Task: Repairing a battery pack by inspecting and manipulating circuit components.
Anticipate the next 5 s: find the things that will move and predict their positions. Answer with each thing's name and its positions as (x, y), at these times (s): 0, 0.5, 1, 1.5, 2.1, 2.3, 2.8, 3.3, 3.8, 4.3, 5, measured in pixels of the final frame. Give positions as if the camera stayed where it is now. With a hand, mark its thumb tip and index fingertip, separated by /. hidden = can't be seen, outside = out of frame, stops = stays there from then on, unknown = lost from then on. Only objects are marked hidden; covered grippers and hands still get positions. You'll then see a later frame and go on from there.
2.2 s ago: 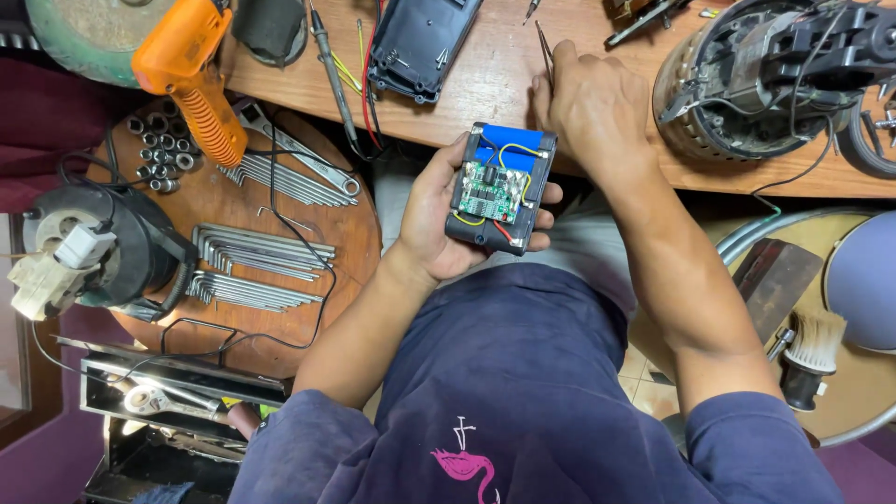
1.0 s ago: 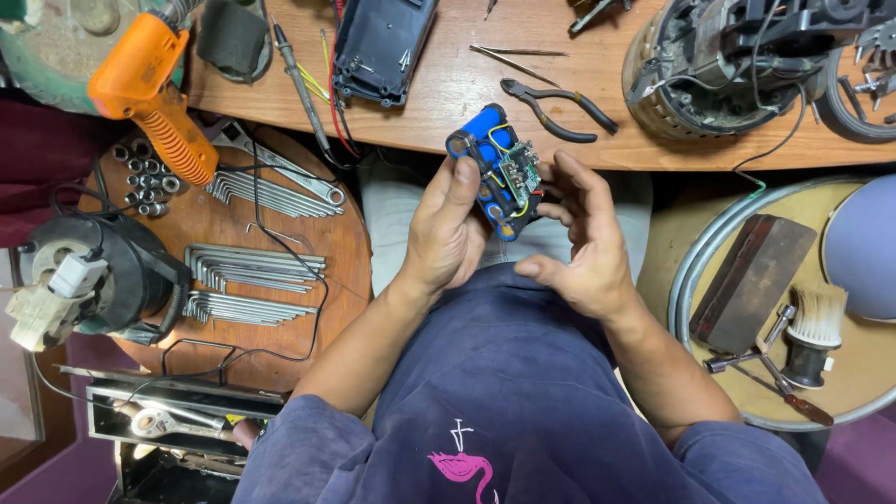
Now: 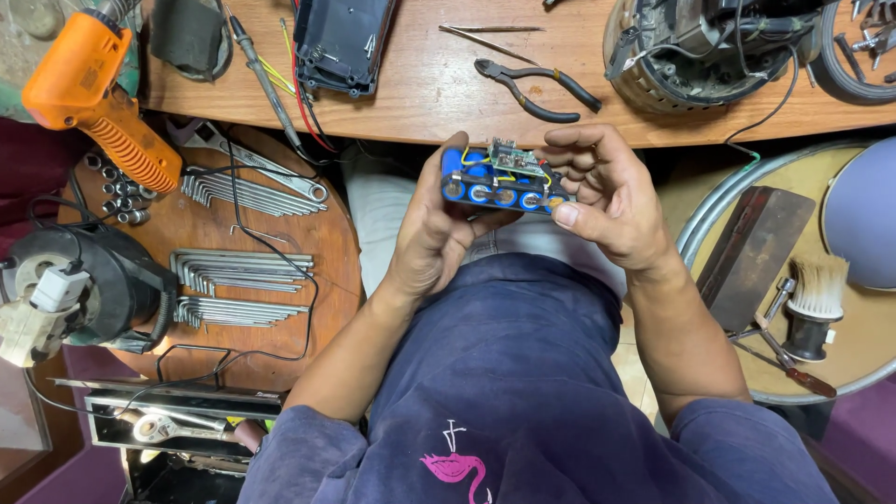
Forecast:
blue battery pack with circuit board: (504, 178) (456, 179) (453, 175) (447, 162) (435, 165) (430, 160) (458, 124) (471, 89) stops
black-handled cutting pliers: (535, 87) (535, 87) (523, 85) (554, 100) (603, 138) (597, 142) (621, 155) (596, 166) (592, 202) (594, 203) (536, 205)
left hand: (436, 223)/(466, 137) (467, 222)/(446, 132) (458, 218)/(443, 140) (452, 190)/(438, 147) (381, 167)/(473, 159) (370, 164)/(476, 155) (464, 163)/(444, 86) (452, 130)/(418, 79) (521, 232)/(535, 215) (524, 232)/(536, 215) (516, 204)/(514, 179)
right hand: (556, 220)/(552, 137) (560, 137)/(547, 125) (535, 118)/(545, 73) (579, 124)/(542, 98) (620, 160)/(580, 128) (593, 171)/(571, 120) (622, 162)/(601, 139) (611, 166)/(578, 152) (597, 202)/(580, 193) (601, 195)/(578, 199) (561, 228)/(551, 204)

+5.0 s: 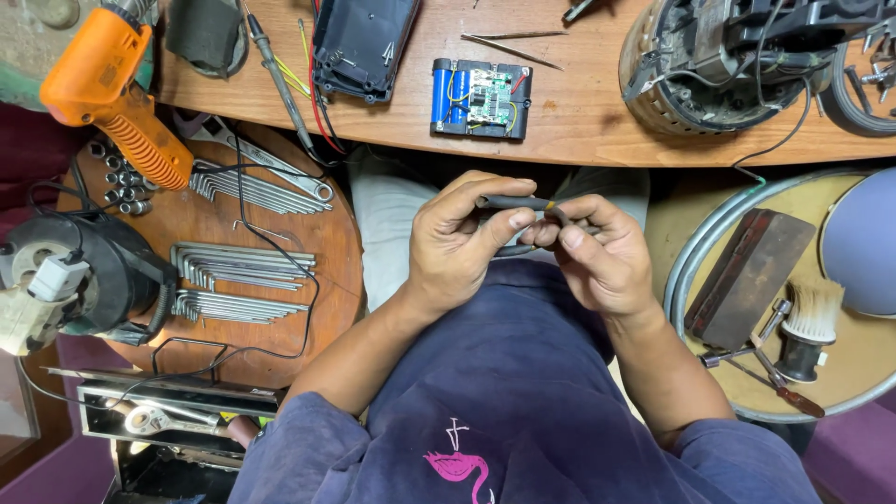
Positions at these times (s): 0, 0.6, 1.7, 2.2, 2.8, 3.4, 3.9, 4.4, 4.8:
black-handled cutting pliers: (543, 213) (548, 222) (541, 234) (549, 235) (559, 260) (560, 259) (561, 264) (555, 247) (567, 257)
left hand: (525, 211)/(524, 186) (523, 205)/(539, 194) (510, 213)/(529, 205) (530, 221)/(544, 208) (524, 230)/(565, 238) (539, 235)/(572, 241) (547, 239)/(571, 248) (532, 238)/(546, 212) (519, 228)/(525, 216)
right hand: (565, 236)/(556, 211) (562, 242)/(553, 231) (545, 246)/(545, 246) (554, 245)/(548, 241) (563, 264)/(567, 262) (567, 264)/(569, 264) (563, 264)/(564, 273) (563, 254)/(556, 250) (577, 237)/(558, 251)

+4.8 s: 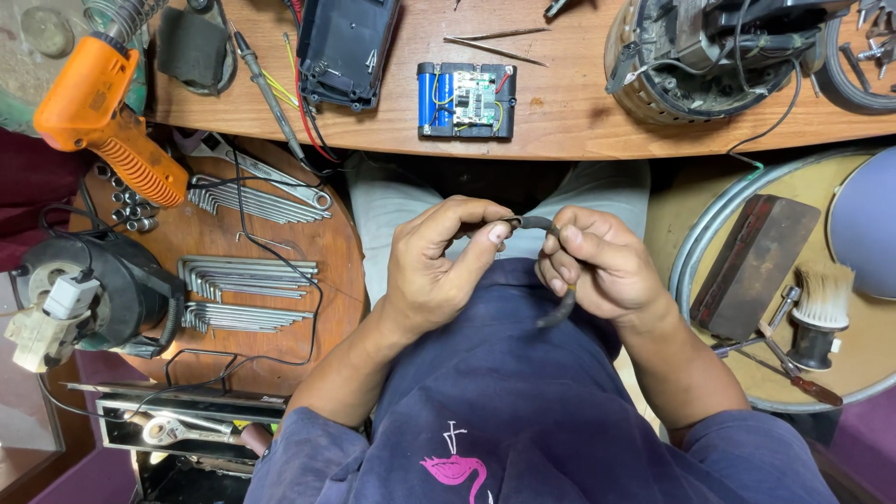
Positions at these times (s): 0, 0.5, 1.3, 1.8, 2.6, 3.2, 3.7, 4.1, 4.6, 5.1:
blue battery pack with circuit board: (466, 101) (466, 101) (466, 101) (466, 101) (466, 101) (466, 101) (466, 101) (466, 101) (466, 101) (491, 81)
black-handled cutting pliers: (554, 252) (546, 261) (558, 278) (570, 251) (545, 321) (512, 218) (538, 205) (553, 197) (548, 219) (592, 209)
left hand: (501, 225)/(507, 213) (532, 218)/(536, 199) (554, 262)/(567, 263) (565, 263)/(569, 251) (540, 323)/(527, 318) (488, 204)/(502, 191) (580, 296)/(579, 272) (564, 312)/(595, 292) (470, 152)/(467, 26) (501, 135)/(461, 29)
right hand: (567, 231)/(548, 246) (533, 239)/(511, 239) (568, 266)/(555, 260) (578, 213)/(571, 243) (550, 317)/(570, 324) (573, 221)/(571, 220) (576, 217)/(516, 248) (564, 228)/(558, 219) (538, 263)/(551, 225) (558, 231)/(571, 213)

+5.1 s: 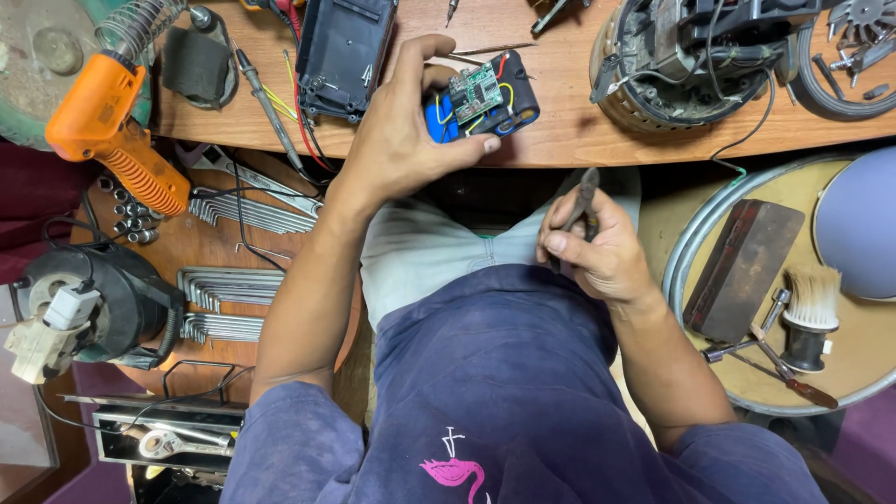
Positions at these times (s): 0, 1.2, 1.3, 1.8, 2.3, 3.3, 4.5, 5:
blue battery pack with circuit board: (480, 98) (528, 191) (528, 181) (479, 179) (461, 177) (403, 165) (457, 165) (457, 166)
black-handled cutting pliers: (578, 217) (637, 223) (628, 233) (569, 255) (564, 228) (487, 107) stops
metal tweezers: (483, 52) (483, 52) (483, 52) (483, 52) (483, 52) (449, 51) (533, 198) (534, 196)
left hand: (491, 148)/(452, 52) (423, 183)/(467, 157) (496, 215)/(491, 164) (486, 195)/(472, 149) (483, 199)/(444, 161) (417, 180)/(407, 151) (485, 172)/(442, 162) (489, 173)/(439, 159)
right hand: (547, 239)/(560, 222) (564, 213)/(602, 218) (561, 213)/(597, 222) (524, 247)/(556, 249) (567, 226)/(543, 205) (483, 66)/(464, 37) (525, 199)/(525, 183) (525, 193)/(518, 187)

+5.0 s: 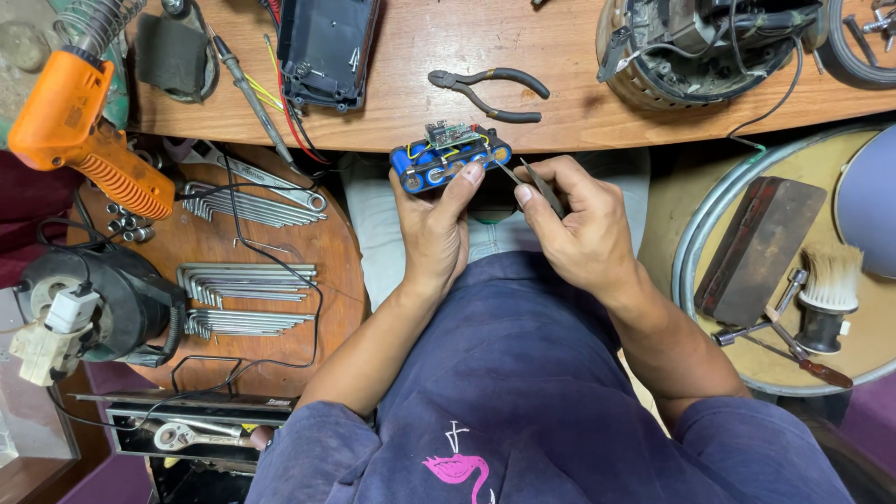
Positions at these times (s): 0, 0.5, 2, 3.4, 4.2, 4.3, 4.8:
blue battery pack with circuit board: (449, 157) (449, 157) (473, 237) stops
metal tweezers: (532, 186) (531, 186) (535, 181) (526, 204) stops
left hand: (483, 164)/(430, 150) (484, 166)/(429, 151) (474, 196)/(494, 186) (465, 181)/(478, 177) (473, 188)/(484, 183) stops
right hand: (523, 183)/(515, 177) (522, 184)/(513, 180) (512, 204)/(506, 182) (520, 208)/(512, 202) stops

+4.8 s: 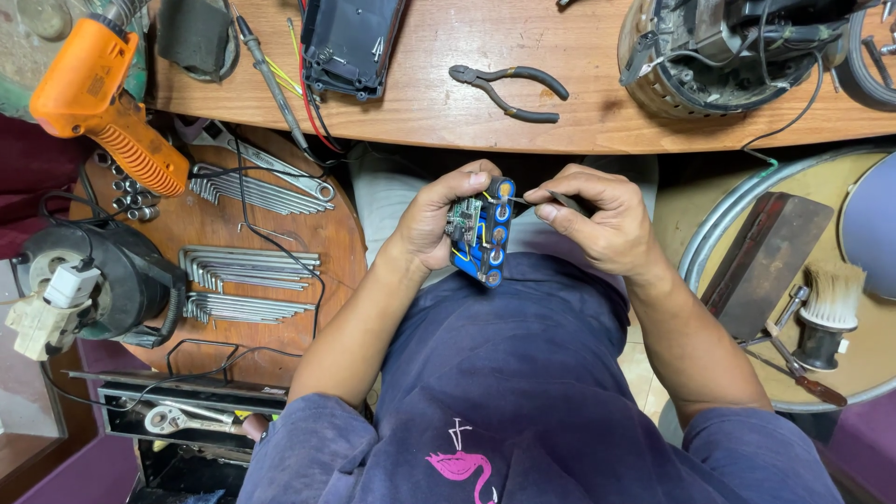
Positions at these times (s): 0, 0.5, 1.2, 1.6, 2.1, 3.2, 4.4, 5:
metal tweezers: (547, 200) (548, 203) (549, 202) (547, 205) (548, 204) (544, 200) (525, 202) (531, 212)

